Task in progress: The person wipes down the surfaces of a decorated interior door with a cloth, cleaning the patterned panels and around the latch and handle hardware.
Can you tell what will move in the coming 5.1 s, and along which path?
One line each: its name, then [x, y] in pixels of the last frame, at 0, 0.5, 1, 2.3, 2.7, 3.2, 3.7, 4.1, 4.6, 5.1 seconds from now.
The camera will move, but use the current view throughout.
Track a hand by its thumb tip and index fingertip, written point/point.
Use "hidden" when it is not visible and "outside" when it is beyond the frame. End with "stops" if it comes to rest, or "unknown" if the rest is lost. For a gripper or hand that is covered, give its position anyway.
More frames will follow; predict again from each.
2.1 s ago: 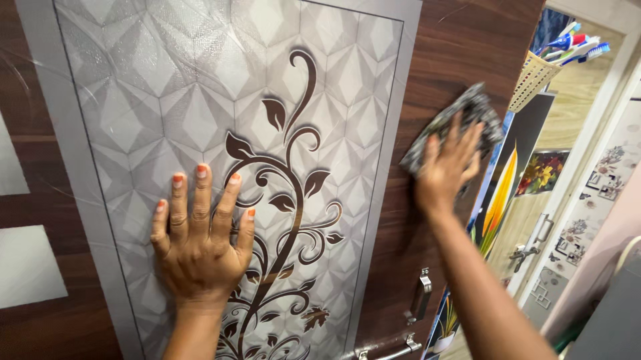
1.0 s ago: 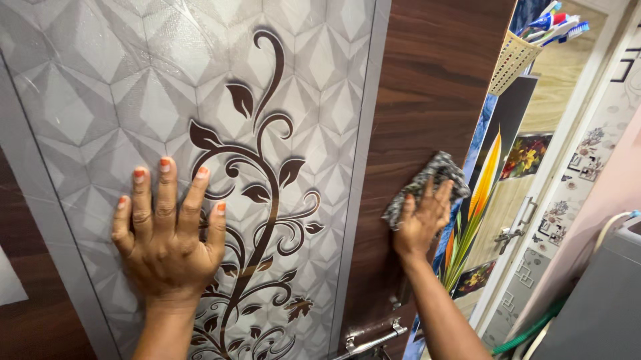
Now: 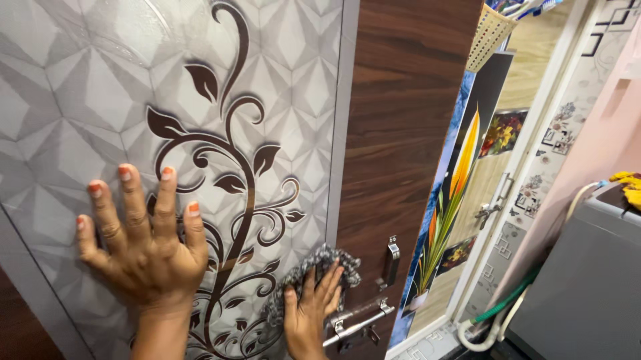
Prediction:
black and white speckled cloth: [314, 287] [364, 290] [363, 273] [408, 247] [405, 281] [375, 306] [310, 343] [358, 311] [332, 330] [373, 310]
left hand: [191, 209]/[165, 173] [195, 209]/[170, 175] [200, 205]/[176, 172] [207, 213]/[182, 184] [206, 216]/[182, 186] [204, 215]/[180, 181] [199, 208]/[177, 175] [202, 215]/[183, 181] [198, 213]/[179, 180] [200, 216]/[179, 177]
right hand: [292, 290]/[315, 266] [361, 280]/[379, 276] [352, 277]/[369, 259] [406, 260]/[403, 245] [403, 295]/[395, 282] [380, 296]/[394, 281] [312, 341]/[321, 320] [369, 297]/[375, 286] [333, 329]/[340, 308] [390, 301]/[393, 292]

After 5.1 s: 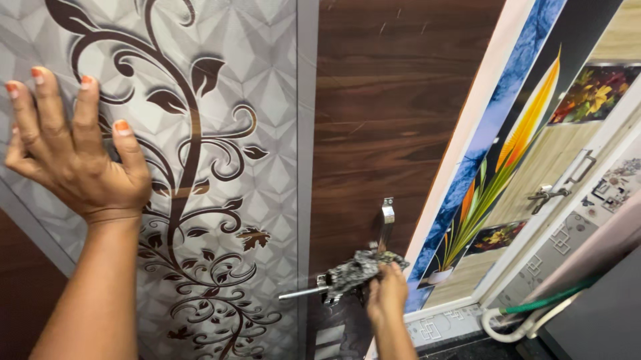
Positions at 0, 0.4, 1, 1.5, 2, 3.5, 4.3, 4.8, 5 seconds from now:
black and white speckled cloth: [363, 272] [392, 265] [380, 195] [321, 246] [315, 166] outside outside [400, 73] [406, 95]
left hand: [117, 127]/[89, 79] [118, 129]/[91, 82] [102, 126]/[78, 83] [99, 127]/[75, 86] [182, 250]/[161, 224] [211, 255]/[181, 234] [219, 268]/[198, 249] [100, 257]/[136, 231] [51, 223]/[70, 204]
right hand: [382, 267]/[390, 259] [398, 257]/[413, 243] [375, 203]/[395, 173] [300, 245]/[331, 220] [277, 156]/[306, 115] outside outside [369, 59]/[416, 22] [381, 75]/[428, 45]

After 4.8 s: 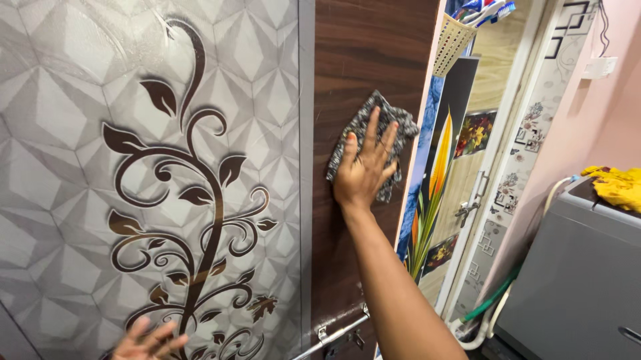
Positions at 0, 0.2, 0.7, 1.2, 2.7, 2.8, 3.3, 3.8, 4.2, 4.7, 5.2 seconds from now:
black and white speckled cloth: [373, 143] [378, 156] [383, 177] [382, 206] [296, 314] [299, 307] [346, 229] [388, 220] [386, 259] [368, 292] [334, 308]
left hand: outside/[143, 326] [46, 346]/[81, 314] [106, 324]/[143, 304] [118, 321]/[149, 309] [127, 322]/[154, 308] [129, 323]/[156, 310] [136, 326]/[161, 315] [137, 326]/[167, 313] [138, 326]/[168, 313] [141, 325]/[167, 315] [135, 327]/[161, 315]
right hand: [350, 136]/[376, 111] [359, 145]/[384, 123] [370, 164]/[392, 147] [373, 196]/[396, 183] [269, 326]/[281, 293] [276, 313]/[291, 282] [330, 223]/[354, 199] [373, 215]/[394, 194] [373, 261]/[393, 239] [359, 300]/[376, 281] [328, 304]/[352, 291]

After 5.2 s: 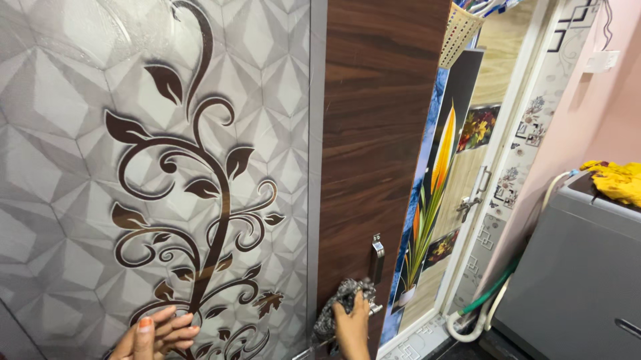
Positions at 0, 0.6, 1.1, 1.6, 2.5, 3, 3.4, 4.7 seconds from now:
black and white speckled cloth: [344, 306] [347, 297] [357, 274] [352, 281] [348, 300] [339, 303] [349, 298] [347, 278]
right hand: [338, 302]/[362, 288] [339, 292]/[370, 270] [348, 279]/[377, 251] [347, 284]/[375, 255] [343, 297]/[370, 280] [335, 307]/[361, 282] [345, 297]/[373, 277] [318, 298]/[346, 262]

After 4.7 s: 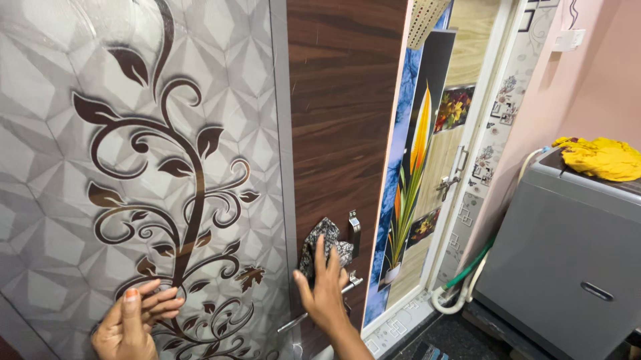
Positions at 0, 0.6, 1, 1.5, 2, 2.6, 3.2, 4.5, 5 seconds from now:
black and white speckled cloth: [324, 254] [335, 241] [283, 156] outside [214, 35] [218, 126] outside outside outside
left hand: [130, 293]/[154, 285] [133, 297]/[156, 287] [133, 301]/[156, 291] [146, 307]/[165, 297] [144, 310]/[165, 299] [149, 312]/[169, 302] [155, 316]/[173, 307] outside outside
right hand: [297, 274]/[323, 239] [318, 261]/[326, 235] [264, 184]/[255, 160] outside [188, 73]/[170, 25] [209, 147]/[173, 116] outside unknown

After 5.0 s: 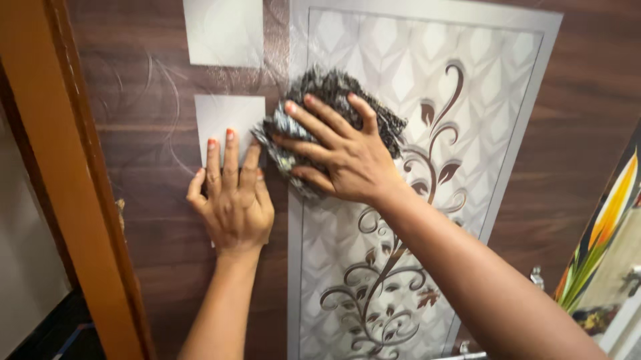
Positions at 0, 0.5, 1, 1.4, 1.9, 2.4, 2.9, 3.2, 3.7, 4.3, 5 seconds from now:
black and white speckled cloth: [329, 128] [371, 128] [510, 64] [465, 51] [333, 101] [400, 105] [499, 143] [484, 156] [346, 201] [334, 220] [450, 242]
left hand: [258, 172]/[255, 139] [266, 172]/[252, 138] [266, 171]/[253, 136] [266, 171]/[253, 138] [264, 171]/[253, 140] [265, 173]/[253, 139] [267, 174]/[253, 140] [272, 174]/[253, 142] [268, 175]/[254, 140] [262, 170]/[252, 142] [258, 199]/[249, 165]
right hand: [292, 171]/[276, 135] [345, 166]/[330, 137] [486, 39]/[524, 11] [437, 27]/outside [291, 123]/[298, 77] [365, 114]/[384, 70] [478, 136]/[506, 109] [462, 151]/[496, 127] [311, 200]/[328, 162] [294, 226]/[297, 194] [417, 238]/[433, 211]

